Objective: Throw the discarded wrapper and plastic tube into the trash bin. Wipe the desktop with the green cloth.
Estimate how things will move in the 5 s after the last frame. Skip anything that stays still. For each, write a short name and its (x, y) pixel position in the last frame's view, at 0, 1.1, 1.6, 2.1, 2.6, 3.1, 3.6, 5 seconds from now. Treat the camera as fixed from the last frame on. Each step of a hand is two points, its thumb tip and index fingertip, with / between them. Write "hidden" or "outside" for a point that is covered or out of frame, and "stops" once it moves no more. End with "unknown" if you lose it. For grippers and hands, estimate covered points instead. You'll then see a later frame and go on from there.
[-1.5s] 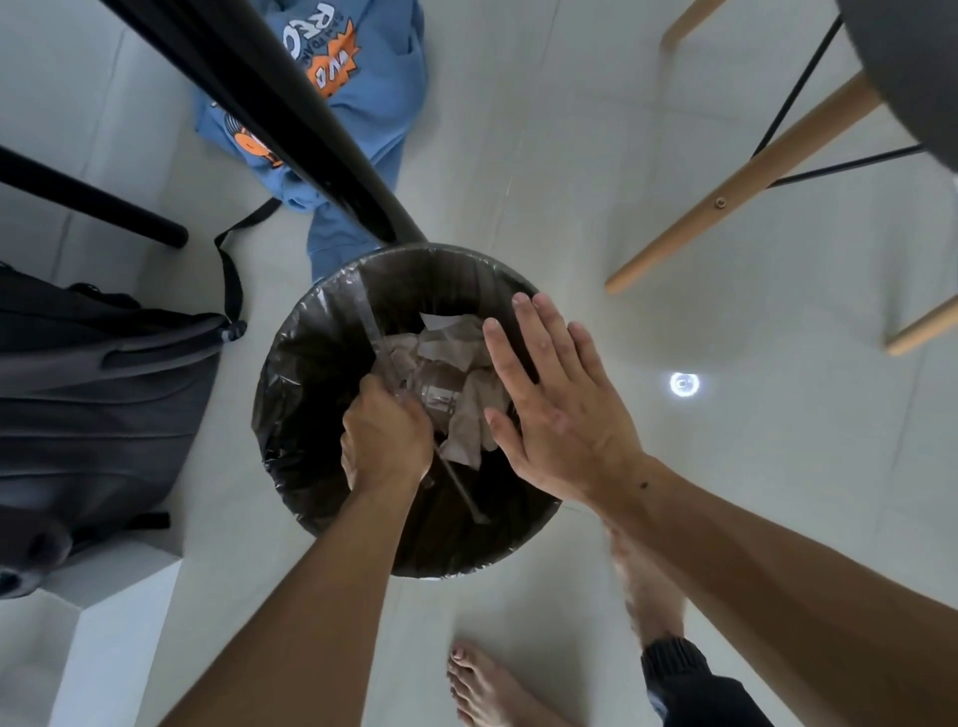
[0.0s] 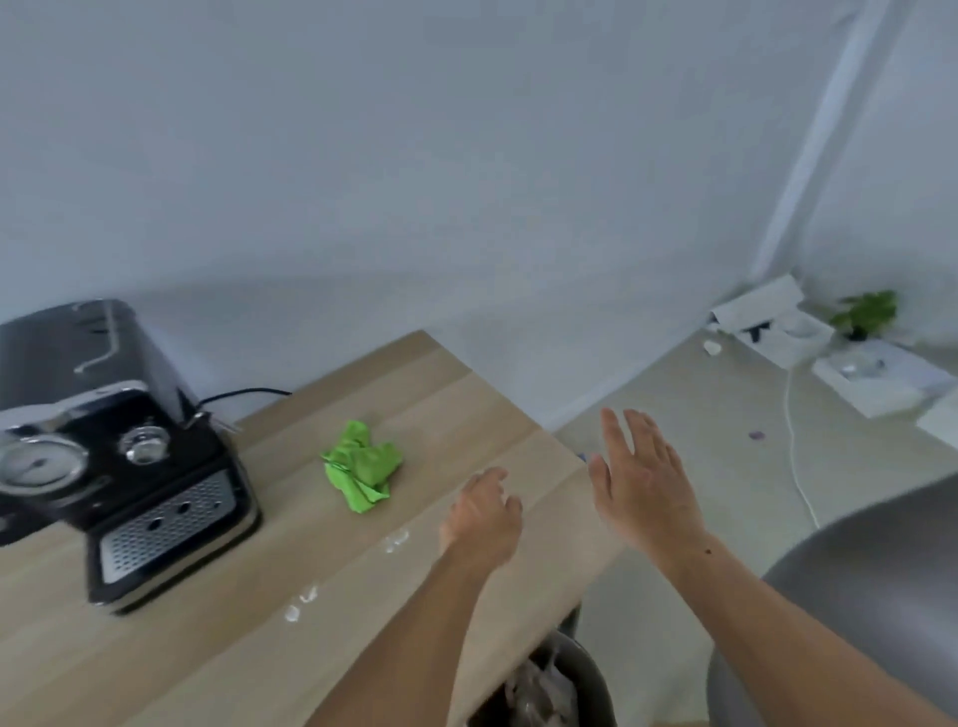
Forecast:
green cloth: (361, 466) (335, 457) (312, 429) (188, 483) outside outside outside outside
left hand: (511, 492)/(504, 468) (321, 419)/(324, 423) (295, 356)/(302, 356) (47, 328)/(68, 326) outside outside outside outside
right hand: (597, 456)/(609, 416) (356, 447)/(369, 451) (331, 392)/(321, 340) (193, 430)/(189, 421) outside outside outside/(9, 704) outside

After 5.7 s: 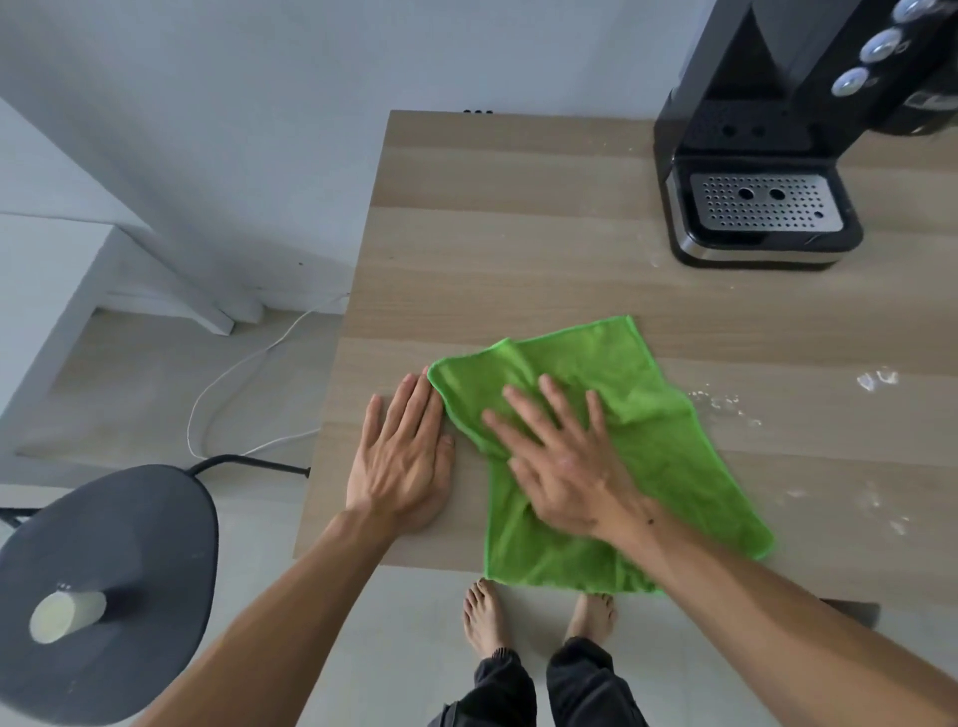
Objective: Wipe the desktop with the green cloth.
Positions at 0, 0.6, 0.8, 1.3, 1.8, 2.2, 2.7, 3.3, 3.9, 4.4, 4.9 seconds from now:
green cloth: (596, 457) (601, 483) (652, 473) (645, 497) (728, 487) (735, 476) (763, 494) (760, 474) (717, 418) (673, 335) (633, 282)
left hand: (443, 434)/(436, 385) (456, 443)/(437, 387) (473, 455)/(457, 395) (506, 450)/(485, 388) (536, 442)/(511, 380) (537, 445)/(514, 383) (580, 451)/(552, 389) (586, 449)/(567, 389) (591, 436)/(570, 379) (548, 358)/(531, 309) (545, 351)/(534, 298)
right hand: (513, 455)/(495, 407) (495, 480)/(496, 420) (562, 446)/(559, 394) (551, 475)/(559, 418) (654, 455)/(663, 401) (662, 432)/(665, 381) (667, 462)/(683, 413) (679, 476)/(662, 417) (626, 381)/(632, 335) (597, 281)/(614, 246) (585, 230)/(597, 194)

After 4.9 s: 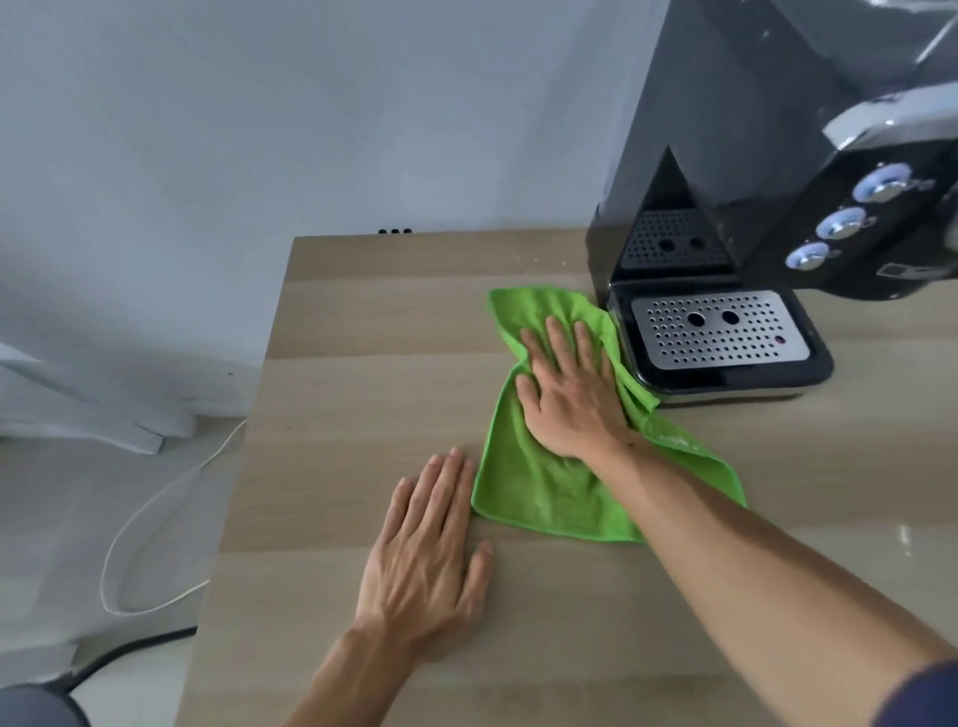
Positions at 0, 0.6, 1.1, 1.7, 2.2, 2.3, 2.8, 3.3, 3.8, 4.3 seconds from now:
green cloth: (584, 427) (556, 382) (537, 365) (535, 315) (539, 316) (523, 306) (577, 484) (717, 608) outside outside
left hand: (483, 544)/(466, 466) (473, 506)/(446, 439) (471, 514)/(444, 440) (475, 499)/(445, 429) (477, 512)/(449, 439) (471, 502)/(442, 429) (467, 514)/(444, 455) (553, 610)/(526, 529) (636, 656)/(594, 562) (667, 659)/(629, 564)
right hand: (520, 371)/(530, 324) (511, 327)/(535, 285) (490, 321)/(515, 280) (489, 278)/(520, 241) (484, 275)/(507, 237) (466, 270)/(485, 234) (509, 458)/(508, 407) (653, 565)/(643, 499) (751, 662)/(758, 587) outside/(772, 631)

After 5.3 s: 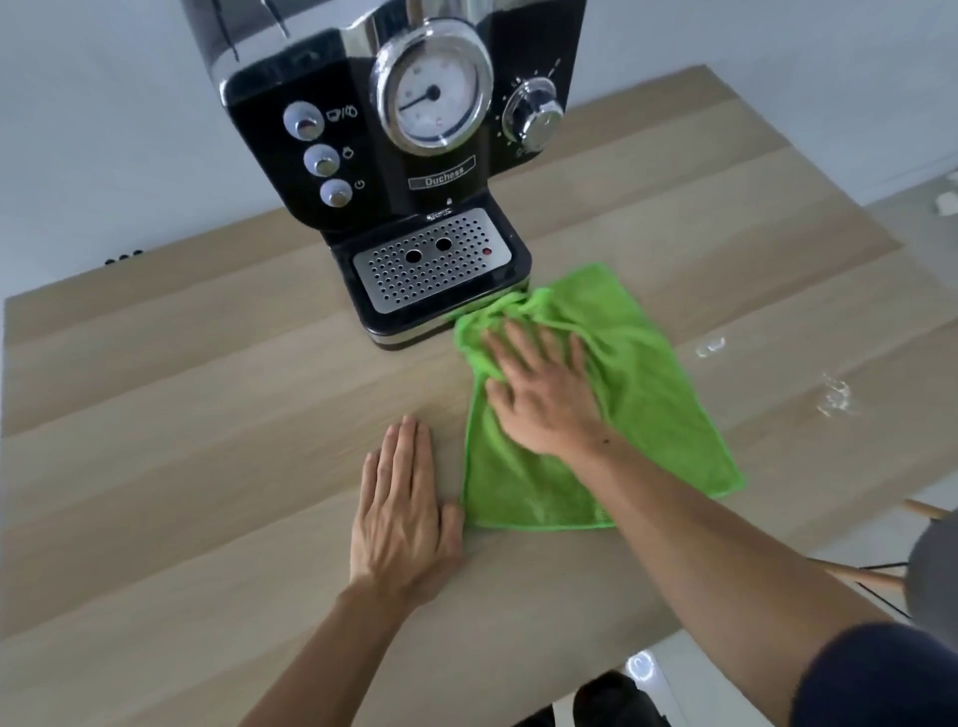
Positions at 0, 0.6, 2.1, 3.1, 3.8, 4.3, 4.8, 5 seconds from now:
green cloth: (584, 408) (681, 485) (774, 407) (862, 425) outside (897, 324) (826, 293) (726, 303)
left hand: (444, 499)/(418, 434) (510, 483)/(480, 422) (625, 467)/(579, 399) (708, 416)/(669, 359) (715, 411)/(678, 346) (717, 413)/(674, 346) (697, 407)/(642, 333) (688, 404)/(629, 336)
right hand: (488, 376)/(490, 327) (608, 484)/(594, 424) (680, 378)/(664, 331) (780, 421)/(786, 367) (890, 326)/(919, 288) (823, 277)/(847, 238) (738, 259)/(756, 220) (642, 318)/(624, 271)

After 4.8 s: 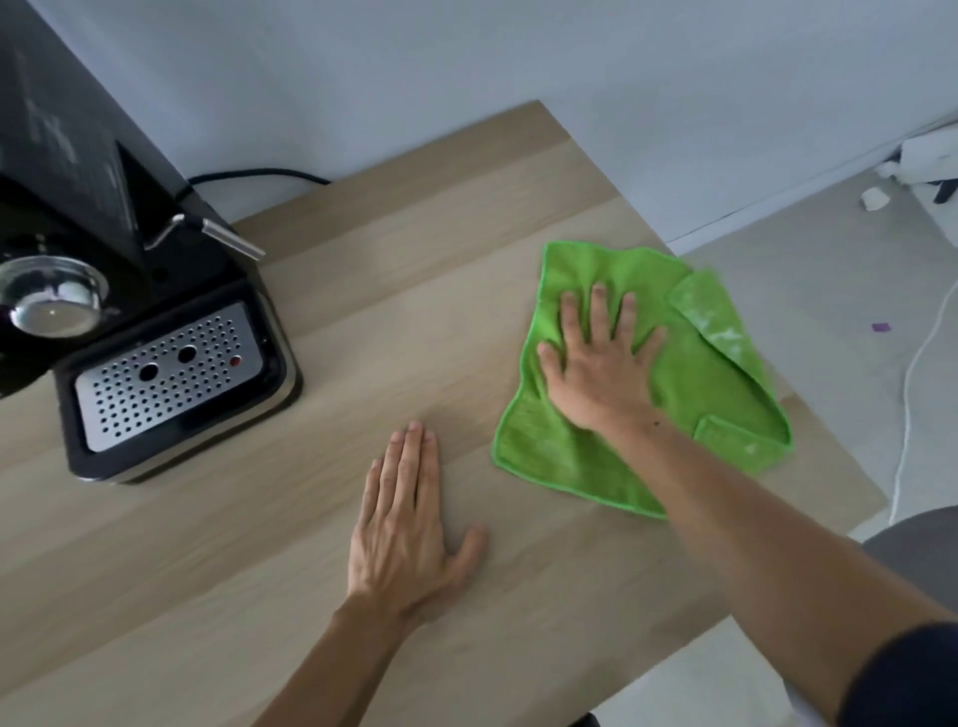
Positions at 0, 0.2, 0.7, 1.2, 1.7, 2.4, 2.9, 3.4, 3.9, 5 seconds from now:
green cloth: (636, 378) (521, 398) (515, 375) (456, 328) (391, 280) (403, 262) (492, 250) (449, 239) (517, 186) (475, 474)
left hand: (476, 531)/(427, 439) (466, 530)/(412, 444) (466, 535)/(411, 442) (416, 496)/(341, 419) (408, 487)/(331, 407) (406, 486)/(330, 409) (423, 430)/(354, 359) (433, 357)/(354, 277) (435, 371)/(365, 302) (338, 525)/(325, 457)
right hand: (540, 342)/(568, 291) (421, 425)/(410, 365) (414, 386)/(407, 331) (369, 326)/(364, 280) (300, 295)/(285, 251) (316, 293)/(305, 244) (406, 249)/(423, 201) (362, 259)/(350, 217) (445, 177)/(453, 131) (335, 509)/(368, 443)

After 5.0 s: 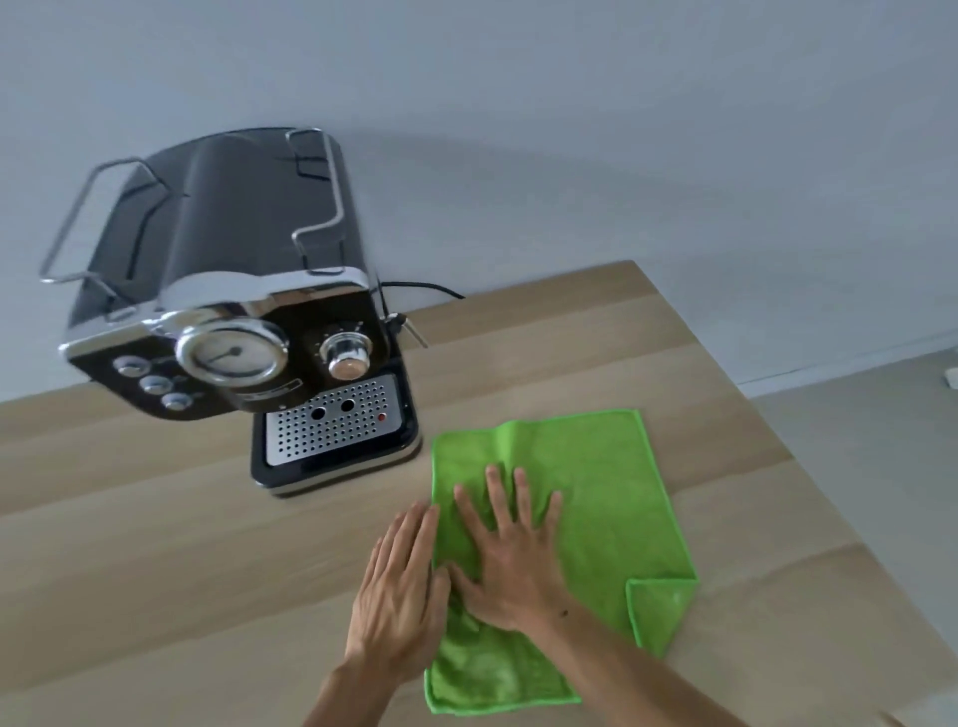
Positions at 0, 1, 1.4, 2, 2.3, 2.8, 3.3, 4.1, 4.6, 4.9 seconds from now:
green cloth: (554, 552) (418, 656) (420, 664) (416, 672) (421, 617) (420, 589) (404, 593) (421, 587) (473, 581) (493, 583)
left hand: (438, 567)/(434, 508) outside/(268, 694) outside outside (256, 632)/(276, 635) (269, 565)/(283, 568) (293, 553)/(291, 537) (304, 528)/(310, 522) (482, 479)/(488, 479) (520, 486)/(525, 487)
right hand: (438, 553)/(463, 506) outside/(565, 724) outside (582, 700)/(567, 685) (546, 534)/(534, 535) (524, 479)/(527, 492) (473, 537)/(478, 516) (319, 672)/(333, 665) (540, 616)/(555, 652) (573, 611)/(575, 627)

